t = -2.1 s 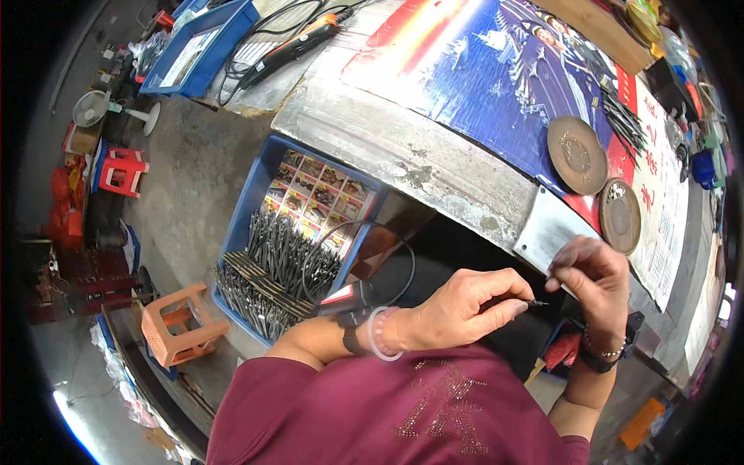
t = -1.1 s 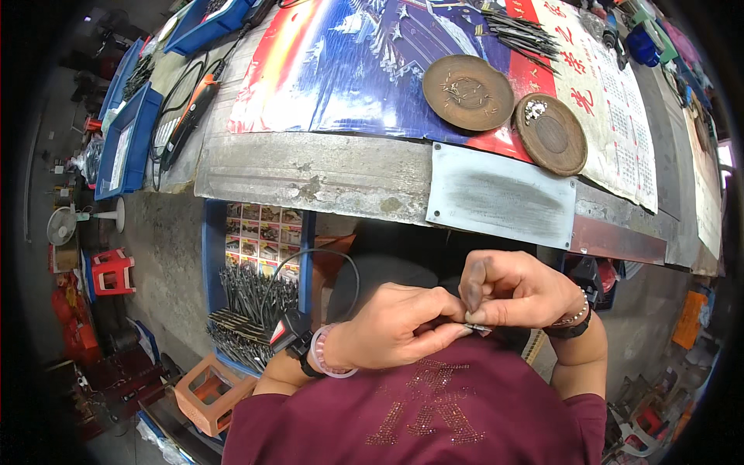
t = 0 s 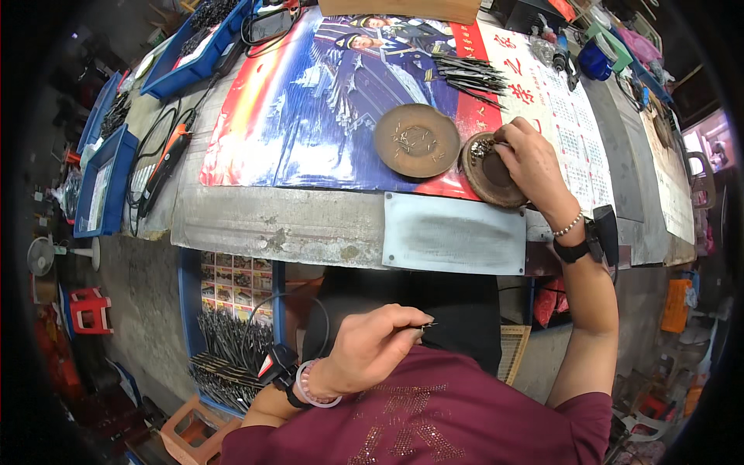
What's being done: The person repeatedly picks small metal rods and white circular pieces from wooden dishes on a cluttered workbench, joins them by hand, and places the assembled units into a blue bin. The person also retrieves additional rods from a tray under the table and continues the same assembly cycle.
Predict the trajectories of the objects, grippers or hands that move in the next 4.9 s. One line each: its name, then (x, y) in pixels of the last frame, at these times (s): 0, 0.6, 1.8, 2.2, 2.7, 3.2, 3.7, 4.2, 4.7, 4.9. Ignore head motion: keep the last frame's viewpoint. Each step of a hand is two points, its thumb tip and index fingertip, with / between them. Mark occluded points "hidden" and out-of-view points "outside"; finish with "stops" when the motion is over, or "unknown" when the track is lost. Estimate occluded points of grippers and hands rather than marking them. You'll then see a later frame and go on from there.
thin black metal rod: (418, 327) (423, 320) (429, 298) (434, 301) (448, 318) (439, 318) (441, 317) (429, 322) (433, 315) (441, 310)
tiny white disc: hidden hidden (446, 294) (439, 299) (450, 319) (448, 318) (445, 317) (433, 322) (435, 313) (444, 311)
left hand: (414, 332)/(425, 317) (416, 325)/(427, 311) (421, 305)/(426, 292) (426, 314)/(436, 288) (438, 337)/(448, 319) (432, 330)/(444, 309) (426, 337)/(439, 313) (419, 340)/(426, 315) (422, 330)/(421, 312) (429, 328)/(432, 310)
right hand: (501, 147)/(505, 143) (502, 158)/(507, 155) (444, 293)/(454, 288) (434, 299)/(447, 296) (440, 322)/(453, 316) (438, 320)/(448, 314) (474, 280)/(472, 275) (435, 305)/(492, 251) (501, 266)/(512, 254) (560, 222)/(563, 219)

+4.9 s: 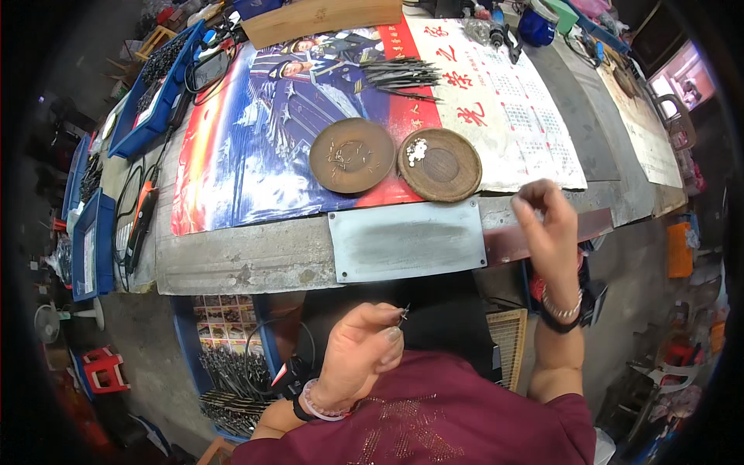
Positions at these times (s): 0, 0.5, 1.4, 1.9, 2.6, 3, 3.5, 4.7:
thin black metal rod: (401, 317) (361, 315) (400, 311) (416, 332) (414, 327) (406, 331) (400, 323) hidden
tiny white disc: (405, 317) (405, 316) (405, 315) (419, 328) (417, 327) (410, 329) (404, 317) hidden
left hand: (393, 336)/(390, 318) (359, 331)/(359, 308) (394, 324)/(402, 298) (407, 349)/(414, 325) (404, 343)/(413, 325) (401, 345)/(402, 327) (388, 332)/(393, 311) (404, 251)/(439, 237)
right hand: (516, 203)/(519, 200) (457, 88)/(460, 85) (406, 325)/(413, 312) (420, 335)/(423, 317) (394, 335)/(406, 335) (412, 296)/(455, 250) (452, 290)/(475, 250) (390, 348)/(394, 337)

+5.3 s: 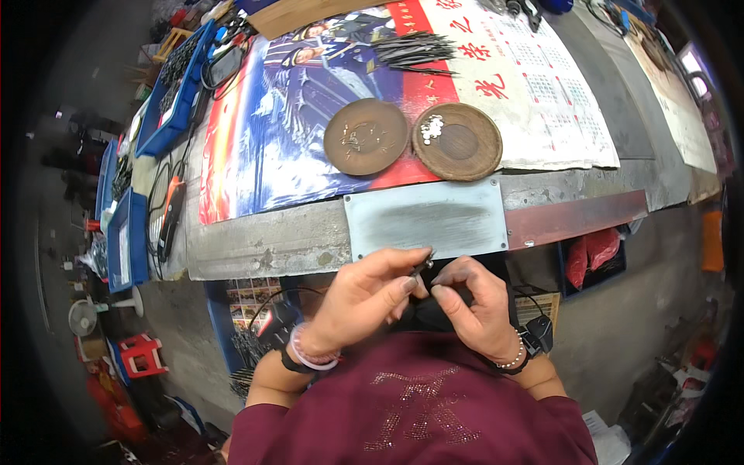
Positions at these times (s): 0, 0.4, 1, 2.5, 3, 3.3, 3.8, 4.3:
thin black metal rod: (418, 267) (421, 294) (430, 302) (395, 302) (248, 155) (255, 158) (266, 163) (277, 168)
tiny white disc: (429, 264) (420, 294) (424, 302) (391, 297) hidden hidden hidden hidden
left hand: (408, 283)/(423, 251) (409, 317)/(413, 285) (412, 321)/(414, 292) (381, 316)/(380, 278) (250, 165)/(249, 156) (287, 131)/(285, 117) (427, 75)/(423, 72) (336, 214)/(338, 186)
right hand: (435, 291)/(441, 283) (407, 295)/(420, 290) (423, 292)/(427, 296) (380, 299)/(385, 293) (443, 249)/(445, 240) (442, 258)/(449, 246) (433, 261)/(441, 249) (448, 162)/(454, 151)

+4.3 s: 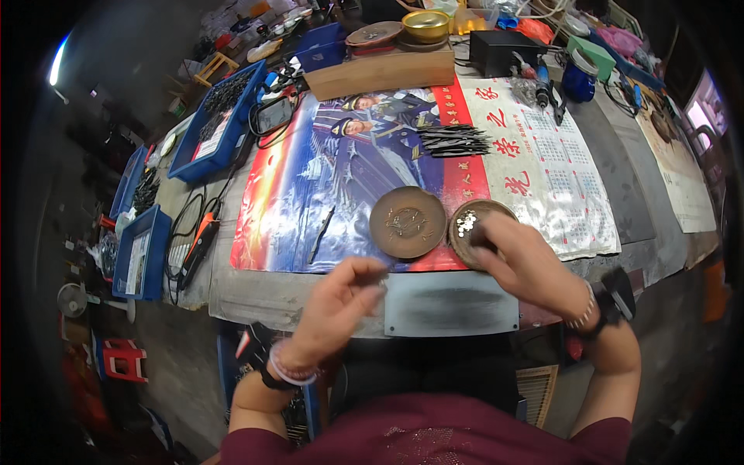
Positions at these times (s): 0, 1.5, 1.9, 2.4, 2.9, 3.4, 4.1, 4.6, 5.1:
thin black metal rod: hidden (419, 363) (431, 384) (428, 385) (427, 385) (414, 369) (416, 357) (422, 358) (426, 360)
left hand: (380, 290)/(383, 265) (414, 371)/(421, 359) (431, 390)/(429, 379) (428, 392)/(423, 382) (425, 393)/(417, 384) (418, 376)/(424, 357) (411, 364)/(421, 349) (416, 366)/(427, 351) (419, 365)/(430, 351)
right hand: (478, 255)/(484, 246) (441, 336)/(443, 330) (438, 370)/(430, 360) (435, 372)/(425, 362) (430, 380)/(432, 375) (421, 386)/(423, 374) (482, 242)/(473, 226) (503, 229)/(498, 220) (498, 233)/(505, 229)

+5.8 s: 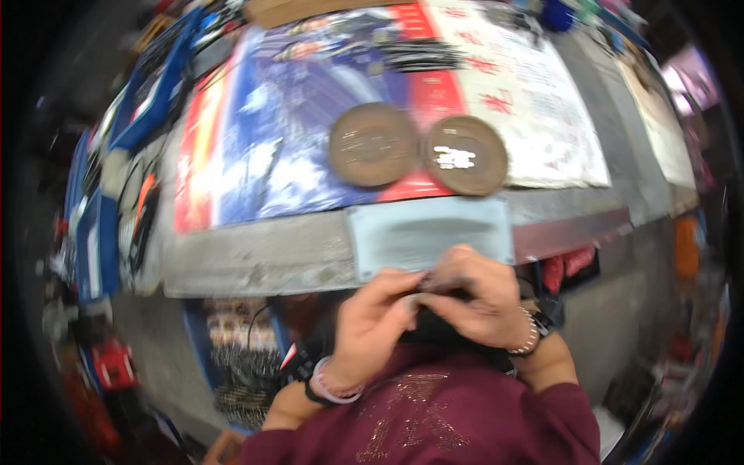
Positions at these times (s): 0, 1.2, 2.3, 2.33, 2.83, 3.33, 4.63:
thin black metal rod: (416, 291) hidden (412, 321) (412, 321) (418, 272) (464, 232) (423, 291)
tiny white disc: hidden hidden (415, 312) (415, 313) (426, 270) hidden (428, 289)
left hand: (405, 304)/(417, 274) (411, 325)/(414, 311) (402, 330)/(403, 311) (400, 328)/(403, 308) (410, 290)/(423, 265) (427, 243)/(461, 230) (413, 309)/(421, 276)
right hand: (424, 302)/(430, 286) (422, 303)/(433, 300) (434, 313)/(482, 249) (448, 314)/(499, 248) (524, 223)/(519, 232) (526, 234)/(516, 242) (422, 295)/(433, 286)

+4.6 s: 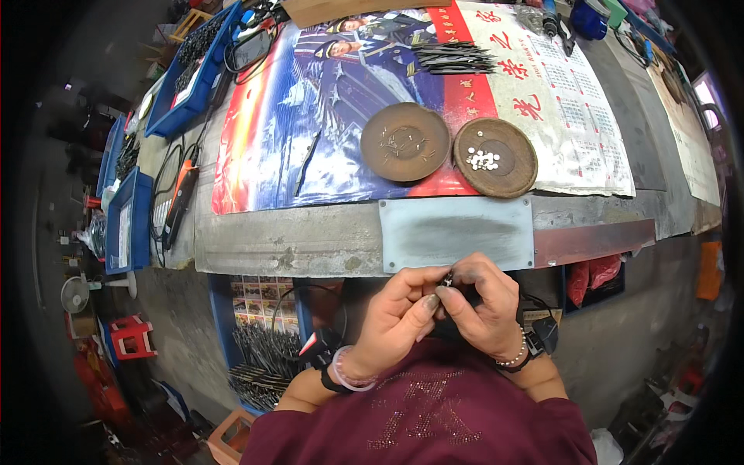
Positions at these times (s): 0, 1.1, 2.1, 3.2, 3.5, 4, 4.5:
thin black metal rod: (443, 285) (434, 299) (443, 307) hidden hidden hidden (300, 179)
thin black metal rod: hidden hidden hidden hidden hidden (449, 79) (461, 233)
tiny white disc: (448, 282) (431, 299) hidden hidden hidden hidden hidden
left hand: (432, 301)/(443, 270) (419, 320)/(420, 290) (426, 329)/(435, 293) (406, 101)/(410, 88) (444, 76)/(440, 65) (439, 86)/(435, 78) (437, 255)/(435, 240)
right hand: (442, 288)/(453, 281) (425, 300)/(433, 297) (428, 306)/(442, 300) (512, 123)/(516, 132) (520, 188)/(531, 174) (517, 181)/(525, 164) (493, 223)/(501, 170)

